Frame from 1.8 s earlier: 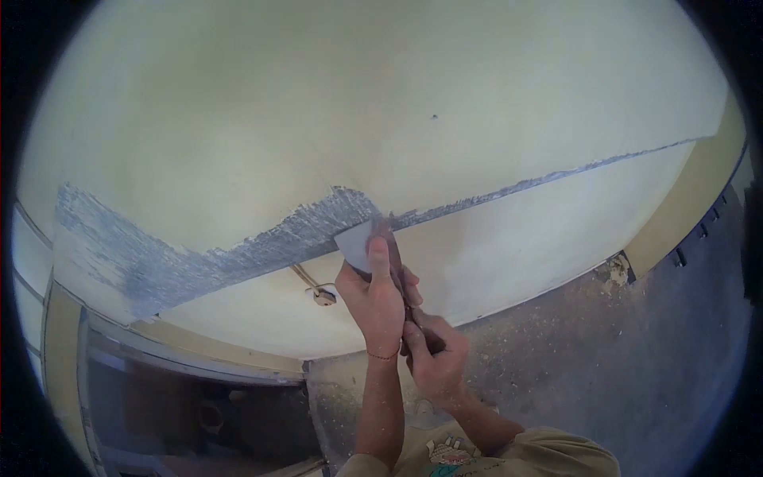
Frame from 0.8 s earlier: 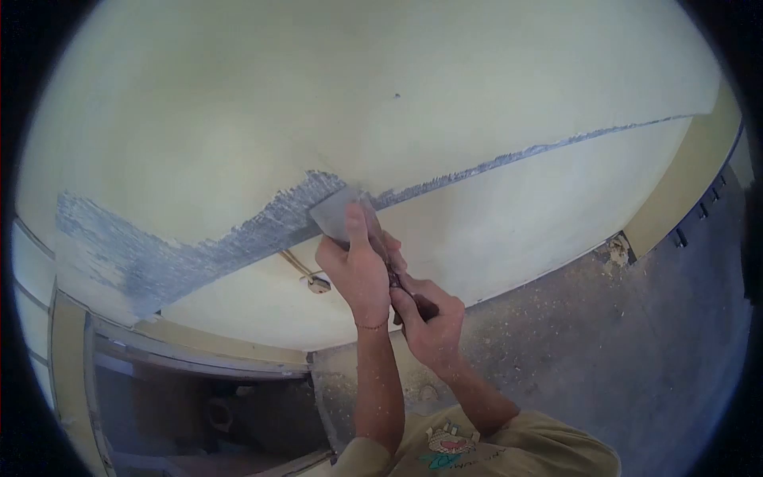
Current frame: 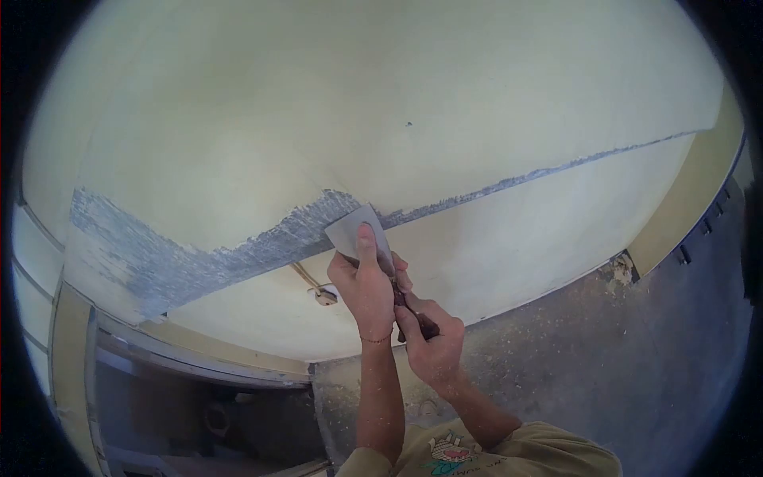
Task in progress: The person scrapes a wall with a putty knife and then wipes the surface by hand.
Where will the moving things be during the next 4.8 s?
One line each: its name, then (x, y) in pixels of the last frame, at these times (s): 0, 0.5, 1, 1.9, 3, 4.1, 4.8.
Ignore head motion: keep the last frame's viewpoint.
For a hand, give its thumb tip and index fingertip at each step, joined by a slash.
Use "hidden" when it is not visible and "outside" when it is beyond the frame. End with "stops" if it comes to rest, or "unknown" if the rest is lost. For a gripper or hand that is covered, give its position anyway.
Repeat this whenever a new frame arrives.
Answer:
putty knife with brown handle: (386, 265) (390, 278) (379, 260) (381, 249) (360, 245) (396, 272) (418, 305)
left hand: (358, 223)/(378, 244) (361, 233)/(381, 252) (352, 213)/(374, 242) (354, 210)/(386, 245) (332, 210)/(363, 236) (374, 234)/(396, 263) (397, 301)/(411, 298)
right hand: (402, 306)/(400, 293) (405, 315)/(404, 300) (397, 299)/(396, 285) (411, 285)/(410, 273) (397, 290)/(393, 276) (415, 308)/(415, 299) (442, 332)/(444, 321)

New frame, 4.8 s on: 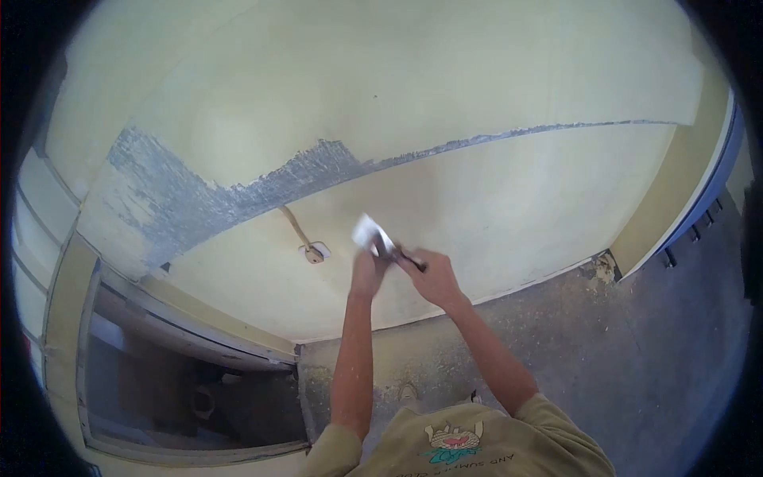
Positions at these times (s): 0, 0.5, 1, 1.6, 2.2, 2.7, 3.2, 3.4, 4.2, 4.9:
putty knife with brown handle: (386, 246) (486, 361) (531, 412) (504, 390) (450, 342) (381, 229) (376, 210) (375, 209) (379, 208) (374, 202)
left hand: (370, 244)/(382, 245) (381, 399)/(376, 395) (381, 394)/(384, 395) (389, 464)/(388, 459) (391, 386)/(392, 380) (406, 226)/(401, 226) (395, 218)/(385, 217) (394, 222)/(381, 219) (400, 218)/(390, 218) (394, 215)/(382, 213)
right hand: (402, 263)/(406, 257) (510, 365)/(514, 367) (525, 408)/(527, 412) (531, 437)/(538, 439) (457, 365)/(460, 352) (398, 260)/(399, 241) (392, 242)/(393, 244) (388, 243)/(389, 249) (396, 240)/(397, 242) (389, 237)/(391, 240)

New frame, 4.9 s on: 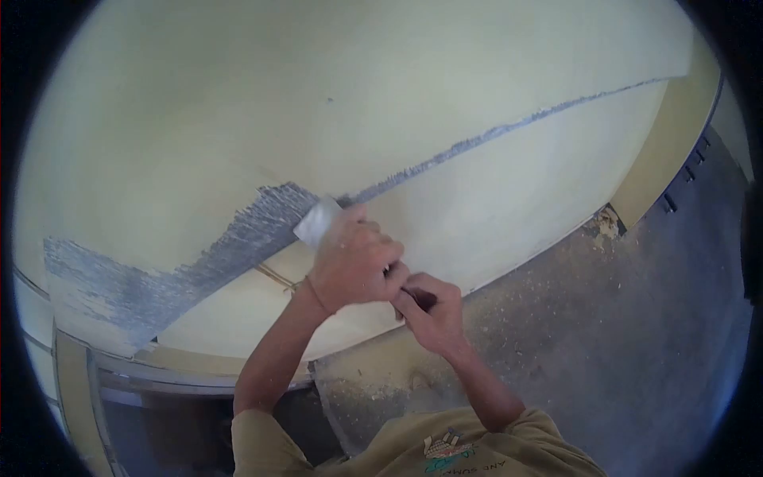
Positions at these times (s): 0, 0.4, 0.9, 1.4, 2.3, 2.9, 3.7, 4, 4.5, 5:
putty knife with brown handle: (361, 253) (361, 261) (312, 230) (350, 266) (345, 270) (341, 240) (347, 262) (338, 248) (356, 267) (332, 240)
left hand: (393, 267)/(377, 269) (391, 280)/(373, 279) (352, 248)/(333, 249) (375, 281)/(359, 282) (308, 261)/(316, 260) (312, 205)/(335, 227) (325, 225)/(339, 240) (317, 214)/(331, 231) unknown
right hand: (393, 296)/(395, 298) (388, 305)/(389, 311) (344, 282)/(348, 285) (374, 306)/(376, 312) (374, 305)/(371, 289) (370, 289)/(369, 280) (374, 310)/(370, 299) (364, 302)/(365, 300) (380, 308)/(379, 307) unknown

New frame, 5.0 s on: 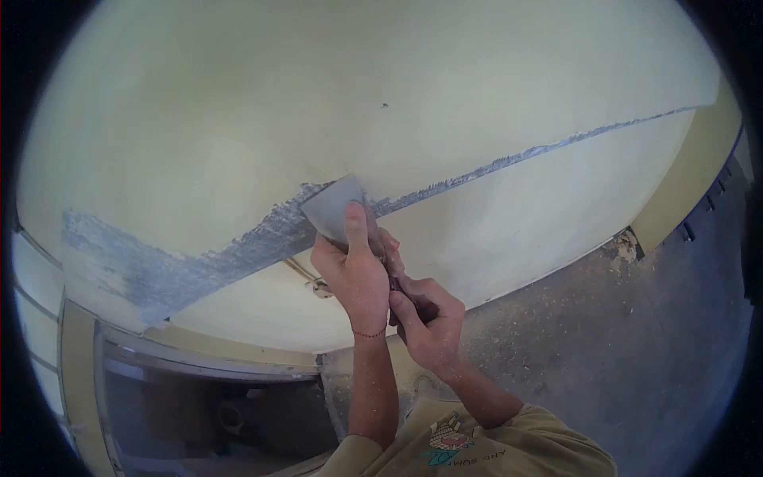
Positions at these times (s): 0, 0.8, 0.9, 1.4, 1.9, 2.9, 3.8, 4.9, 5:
putty knife with brown handle: (372, 243) (380, 257) (383, 261) (380, 257) (384, 264) (376, 257) (381, 252) (378, 258) (373, 252)
left hand: (352, 203)/(366, 226) (359, 215)/(373, 239) (363, 221)/(378, 243) (357, 221)/(368, 234) (357, 221)/(374, 242) (354, 214)/(368, 239) (353, 215)/(362, 226) (352, 214)/(361, 229) (348, 210)/(359, 226)

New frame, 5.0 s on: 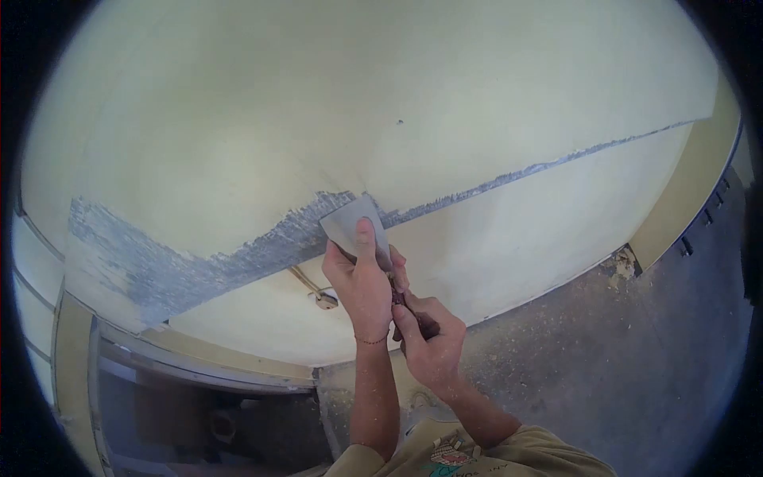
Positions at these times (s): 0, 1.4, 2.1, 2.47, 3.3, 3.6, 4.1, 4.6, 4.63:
putty knife with brown handle: (383, 260) (376, 261) (393, 267) (382, 253) (379, 251) (374, 261) (371, 251) (361, 260) (362, 266)
left hand: (361, 218)/(370, 235) (354, 218)/(364, 234) (371, 226)/(380, 240) (361, 209)/(371, 227) (352, 209)/(367, 225) (348, 219)/(362, 234) (344, 212)/(362, 229) (338, 214)/(352, 232) (340, 218)/(353, 238)
right hand: (399, 308)/(398, 301) (394, 311)/(393, 303) (414, 308)/(413, 303) (398, 299)/(398, 293) (398, 300)/(398, 295) (394, 308)/(394, 300) (394, 299)/(396, 286) (381, 308)/(380, 303) (381, 310)/(380, 305)

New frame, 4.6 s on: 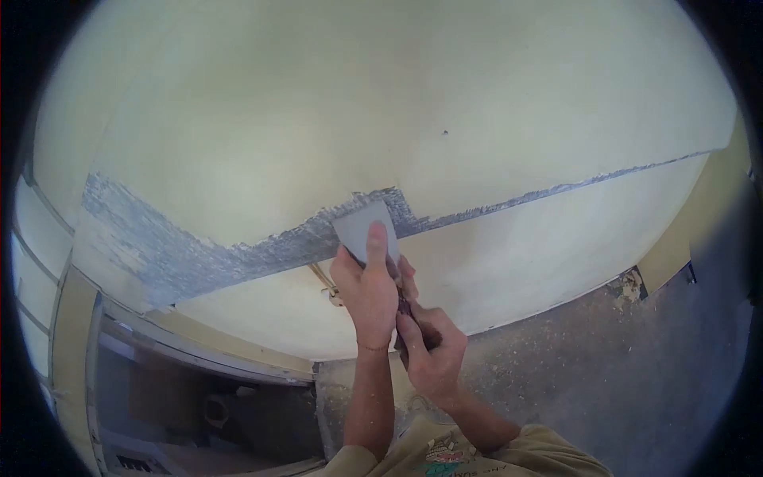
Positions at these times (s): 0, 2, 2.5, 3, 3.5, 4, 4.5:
putty knife with brown handle: (391, 270) (483, 361) (449, 380) (456, 384) (534, 378) (550, 391) (472, 425)
left hand: (375, 221)/(385, 241) (419, 382)/(404, 373) (463, 375)/(476, 380) (458, 371)/(477, 377) (413, 265)/(352, 245) (489, 399)/(497, 391) (452, 451)/(456, 434)
right hand: (404, 314)/(404, 309) (485, 372)/(495, 367) (472, 395)/(474, 393) (466, 420)/(474, 403) (525, 413)/(532, 411) (520, 429)/(517, 423) (467, 470)/(452, 468)

